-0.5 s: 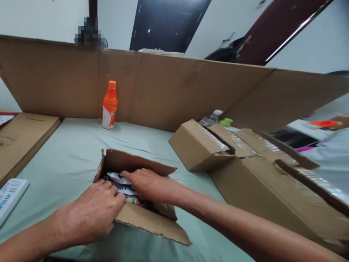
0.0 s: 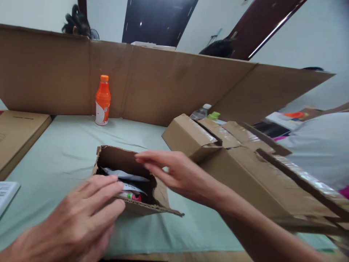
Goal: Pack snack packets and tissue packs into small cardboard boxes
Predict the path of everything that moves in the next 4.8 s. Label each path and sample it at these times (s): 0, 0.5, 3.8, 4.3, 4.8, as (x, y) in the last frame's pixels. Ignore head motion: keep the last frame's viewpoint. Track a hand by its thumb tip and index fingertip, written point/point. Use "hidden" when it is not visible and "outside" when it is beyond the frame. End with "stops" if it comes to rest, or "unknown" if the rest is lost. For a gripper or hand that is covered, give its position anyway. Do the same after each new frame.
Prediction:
small cardboard box with torn flaps: (133, 182) (136, 183) hidden hidden (203, 191)
left hand: (100, 211)/(121, 204) (101, 183)/(105, 168) (111, 214)/(125, 199) unknown
right hand: (143, 169)/(130, 165) (168, 179)/(159, 172) unknown

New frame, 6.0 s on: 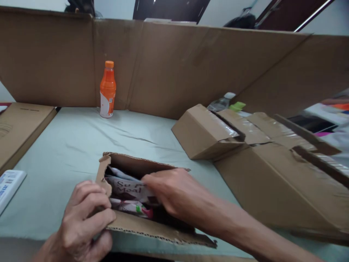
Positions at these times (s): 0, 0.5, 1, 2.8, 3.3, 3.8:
small cardboard box with torn flaps: (150, 200) (139, 187) hidden (33, 118) (51, 100) (51, 100)
small brown cardboard box: (204, 132) (204, 132) (204, 132) (204, 132) (197, 126) (190, 140)
bunch of white and brown snack packets: (130, 188) (164, 118) (120, 123) stops
left hand: (100, 220)/(115, 225) (95, 206)/(112, 207) unknown
right hand: (157, 188)/(153, 197) (179, 119)/(176, 125) (152, 103)/(148, 104) (156, 148)/(155, 149) (211, 124)/(217, 115) (203, 147)/(194, 143)

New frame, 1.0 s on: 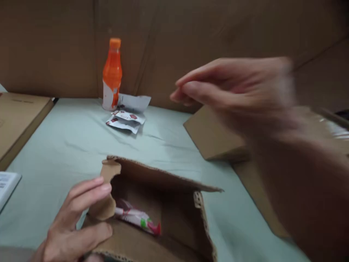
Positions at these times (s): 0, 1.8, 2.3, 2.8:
small cardboard box with torn flaps: hidden (12, 115) (35, 90) (35, 90)
small brown cardboard box: (215, 137) (215, 137) (220, 123) (218, 146)
right hand: (173, 93)/(167, 95) (169, 150)/(166, 150) (238, 120)/(246, 108) (232, 150)/(219, 144)

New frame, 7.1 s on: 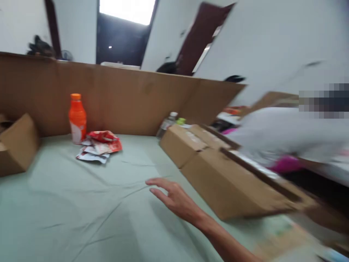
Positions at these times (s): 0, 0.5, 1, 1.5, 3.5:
small taped cardboard box: (180, 144) (187, 143) (162, 175) outside (82, 237)
purple tissue pack: hidden hidden hidden (160, 249) (99, 156)
right hand: (156, 188)/(148, 185) (193, 137)/(197, 133) (176, 171)/(170, 172) outside/(155, 247) (101, 151)/(104, 150)

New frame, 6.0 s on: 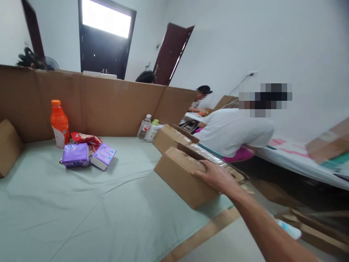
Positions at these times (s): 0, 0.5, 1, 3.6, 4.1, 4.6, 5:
small cardboard box with printed flap: (187, 177) (132, 213) (123, 246) (2, 185) stops
small cardboard box with shiny tape: (218, 162) (218, 162) (218, 162) (205, 172) (162, 195) (127, 225) (123, 239)
grey-white snack packets: hidden (135, 211) (111, 230) (100, 131) stops
bunch of white snack packets: hidden hidden hidden hidden (160, 184) (160, 184) (120, 242)
right hand: (192, 169)/(195, 167) (158, 232)/(155, 241) (134, 246)/(117, 228) (207, 158)/(209, 161) (177, 196)/(171, 200) (149, 238)/(126, 210) (132, 230)/(125, 234)

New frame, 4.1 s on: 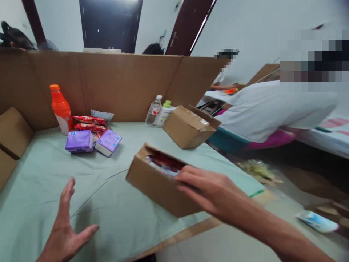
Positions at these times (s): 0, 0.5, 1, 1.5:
small cardboard box with shiny tape: (164, 180) (119, 208) (116, 218) (106, 200)
bunch of white snack packets: (162, 169) (162, 169) (120, 220) (156, 122)
left hand: (91, 216)/(70, 182) (90, 245)/(74, 180) (93, 236)/(79, 182) (76, 238)/(63, 186)
right hand: (180, 182)/(174, 186) (146, 221)/(124, 194) (130, 212)/(123, 215) (149, 123)/(149, 119)

